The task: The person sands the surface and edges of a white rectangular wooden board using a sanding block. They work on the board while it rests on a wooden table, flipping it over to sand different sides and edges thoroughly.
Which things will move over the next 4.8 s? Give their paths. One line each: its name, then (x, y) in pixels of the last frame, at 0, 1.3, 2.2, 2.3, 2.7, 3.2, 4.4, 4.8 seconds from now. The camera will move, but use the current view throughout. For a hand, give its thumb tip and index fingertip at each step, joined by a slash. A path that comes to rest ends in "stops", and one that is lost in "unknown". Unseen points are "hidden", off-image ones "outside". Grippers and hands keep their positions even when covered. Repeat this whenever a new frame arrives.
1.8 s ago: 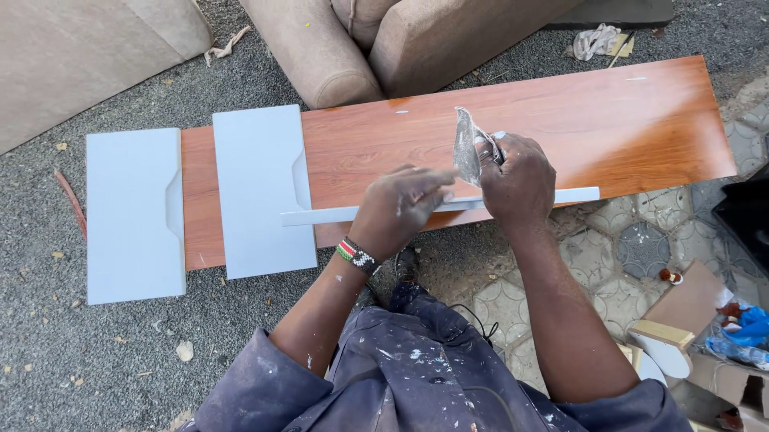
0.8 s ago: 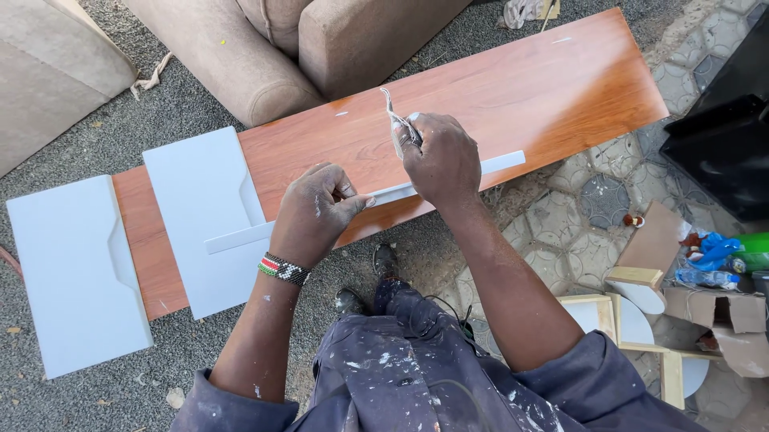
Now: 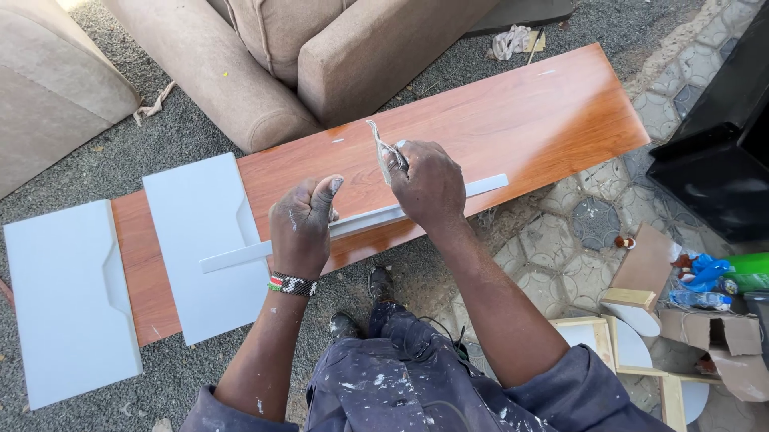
white rectangular board: (358, 223) (370, 199) (358, 186) (358, 187) (351, 181) (352, 185) (343, 212) (377, 187)
folded grey sandpaper: (384, 152) (378, 127) (375, 112) (375, 112) (374, 112) (370, 118) (276, 175) (233, 204)
left hand: (337, 176)/(333, 208) (373, 193)/(376, 186) (351, 179)/(344, 185) (347, 182)/(340, 185) (328, 150)/(321, 165) (317, 142)/(311, 111) (171, 232)/(211, 198) (168, 218)/(189, 197)
right hand: (390, 151)/(402, 174) (382, 136)/(391, 153) (383, 120)/(388, 138) (383, 120)/(387, 138) (382, 114)/(387, 136) (378, 117)/(388, 133) (286, 172)/(295, 170) (235, 209)/(267, 216)

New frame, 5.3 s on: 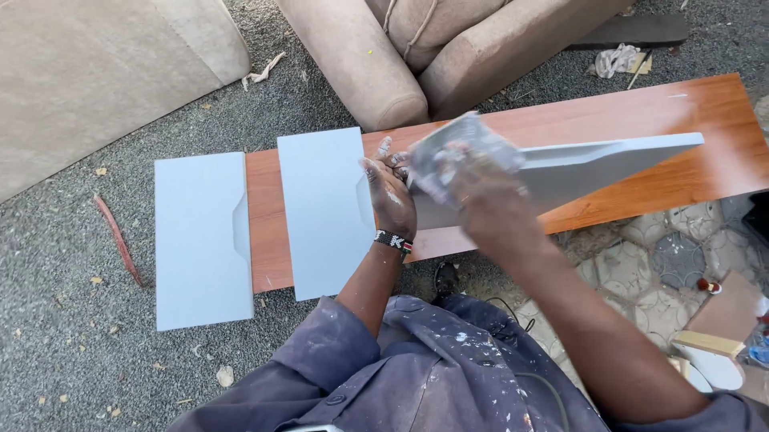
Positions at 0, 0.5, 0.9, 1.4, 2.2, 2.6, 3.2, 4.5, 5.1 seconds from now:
white rectangular board: (547, 174) (550, 180) (561, 188) (560, 181) (569, 194) (585, 192) (572, 189) stops
folded grey sandpaper: (463, 156) (470, 171) (524, 233) (543, 246) (622, 220) (609, 219) (606, 212) (593, 208) (593, 209)
left hand: (360, 159)/(385, 149) (363, 163)/(393, 148) (425, 145)/(436, 144) (496, 175)/(469, 156) (547, 194)/(543, 165) (579, 193)/(588, 173) (560, 174)/(553, 170) (561, 177)/(563, 157) (537, 171)/(532, 153)
right hand: (452, 188)/(442, 184) (454, 215)/(445, 202) (533, 269)/(513, 241) (574, 229)/(575, 220) (626, 218)/(621, 210) (614, 222)/(609, 211) (610, 214)/(603, 204) (594, 211)/(589, 204) (594, 212)/(588, 205)

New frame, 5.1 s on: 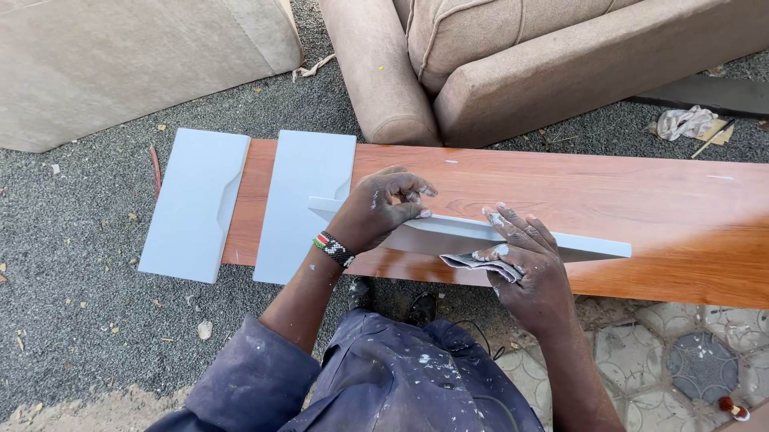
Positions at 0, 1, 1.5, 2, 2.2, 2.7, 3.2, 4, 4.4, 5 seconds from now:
white rectangular board: (466, 235) (466, 247) (449, 252) (438, 253) (437, 248) (439, 237) (437, 238) (443, 247) (432, 248) (416, 246)
folded grey sandpaper: (481, 264) (479, 276) (496, 258) (426, 243) (416, 234) (469, 233) (463, 234) (496, 247) (497, 243) (411, 241)
left hand: (428, 211)/(429, 192) (434, 184)/(413, 214) (433, 214)/(444, 191) (366, 173)/(371, 153) (357, 166)/(358, 144) (358, 164)/(356, 138) (358, 162)/(358, 142) (337, 199)/(339, 159) (340, 210)/(338, 160) (333, 207)/(336, 159)
right hand: (483, 267)/(475, 259) (481, 281)/(474, 273) (489, 268)/(486, 261) (449, 255)/(434, 234) (440, 247)/(424, 228) (489, 238)/(473, 222) (487, 236)/(476, 235) (531, 267)/(501, 235) (523, 256)/(507, 238) (432, 243)/(410, 223)

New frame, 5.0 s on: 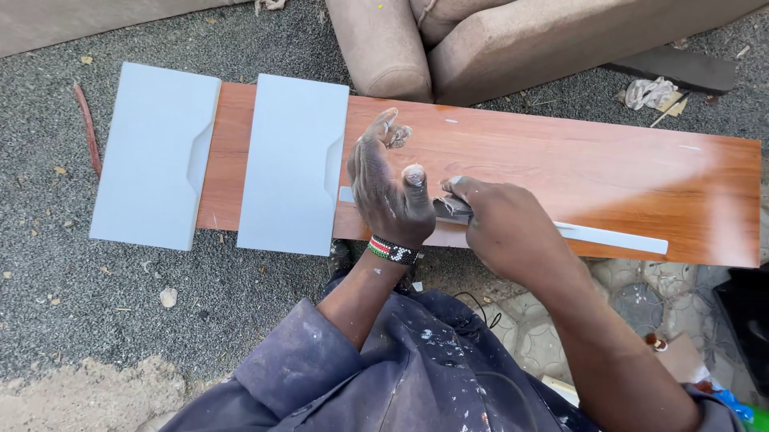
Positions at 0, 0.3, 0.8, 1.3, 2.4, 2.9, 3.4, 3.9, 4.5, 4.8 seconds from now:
white rectangular board: (505, 222) (489, 219) (494, 218) (495, 215) (507, 202) (474, 201) (471, 202) (498, 209) (522, 204) (525, 204)
folded grey sandpaper: (452, 209) (511, 214) (446, 212) (468, 214) (461, 206) (538, 216) (572, 188) (558, 149) (556, 141) (554, 138)
left hand: (415, 177)/(395, 115) (415, 174)/(394, 116) (409, 180)/(397, 114) (400, 177)/(396, 113) (378, 134)/(401, 100) (385, 131)/(407, 112) (458, 174)/(433, 177) (479, 205)/(478, 198) (527, 206)/(530, 198) (531, 190)/(527, 190)
right hand: (480, 212)/(448, 189) (542, 230)/(513, 218) (467, 215)/(442, 200) (496, 230)/(478, 206) (425, 221)/(416, 199) (522, 233)/(508, 207) (605, 172)/(619, 166) (578, 146)/(585, 148) (577, 136)/(580, 137) (579, 133)/(583, 132)

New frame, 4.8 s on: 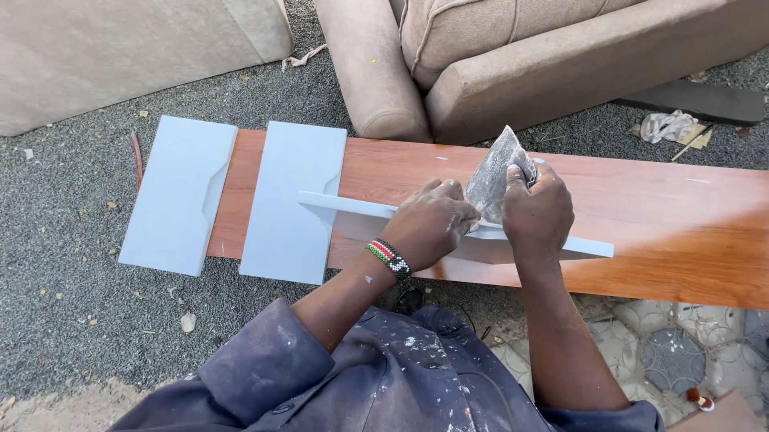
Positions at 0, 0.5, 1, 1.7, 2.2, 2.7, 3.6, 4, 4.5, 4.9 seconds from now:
white rectangular board: (471, 236) (468, 248) (452, 246) (456, 250) (452, 247) (441, 243) (453, 248) (440, 248) stops
folded grey sandpaper: (499, 175) (519, 185) (518, 187) (517, 180) (516, 182) stops
left hand: (471, 223)/(471, 223) (473, 242)/(468, 241) (455, 204)/(441, 217) (454, 244)/(456, 242) (450, 230)/(441, 229) (470, 208)/(432, 221) (470, 246)/(479, 230) (448, 238)/(456, 228) (459, 244)/(468, 239) (449, 246)/(463, 241)
right hand: (518, 170)/(527, 169) (546, 183)/(543, 183) (528, 190)/(529, 196) (526, 182)/(515, 205) (526, 186)/(518, 201) (523, 185)/(517, 200) (522, 183)/(517, 200) (523, 184)/(516, 199) stops

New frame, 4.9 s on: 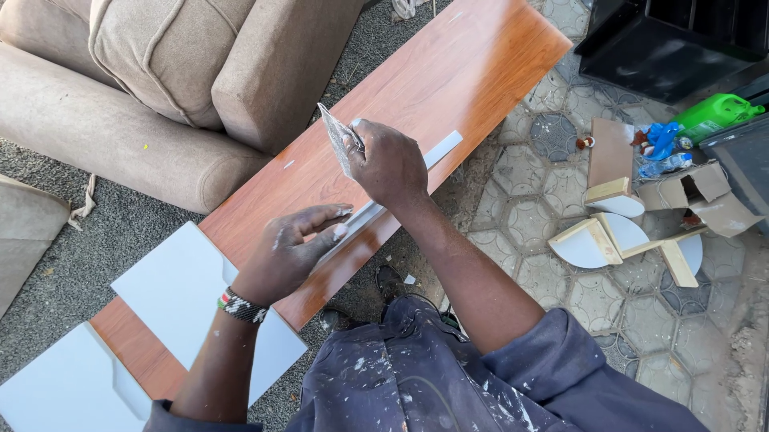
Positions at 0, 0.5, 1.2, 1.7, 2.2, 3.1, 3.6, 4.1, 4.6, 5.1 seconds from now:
left hand: (345, 227)/(351, 212) (349, 237)/(359, 220) (350, 238)/(366, 223) (349, 214)/(353, 196) (349, 227)/(356, 217) (316, 186)/(313, 196) (350, 227)/(360, 209) (362, 233)/(368, 185) (349, 224)/(356, 223) (320, 261)/(327, 245)
right hand: (350, 134)/(357, 149) (353, 137)/(360, 149) (356, 136)/(363, 148) (348, 131)/(357, 145) (351, 129)/(358, 141) (348, 129)/(355, 140) (346, 135)/(357, 139) (351, 132)/(360, 137) (351, 130)/(360, 135) (356, 132)/(367, 132)

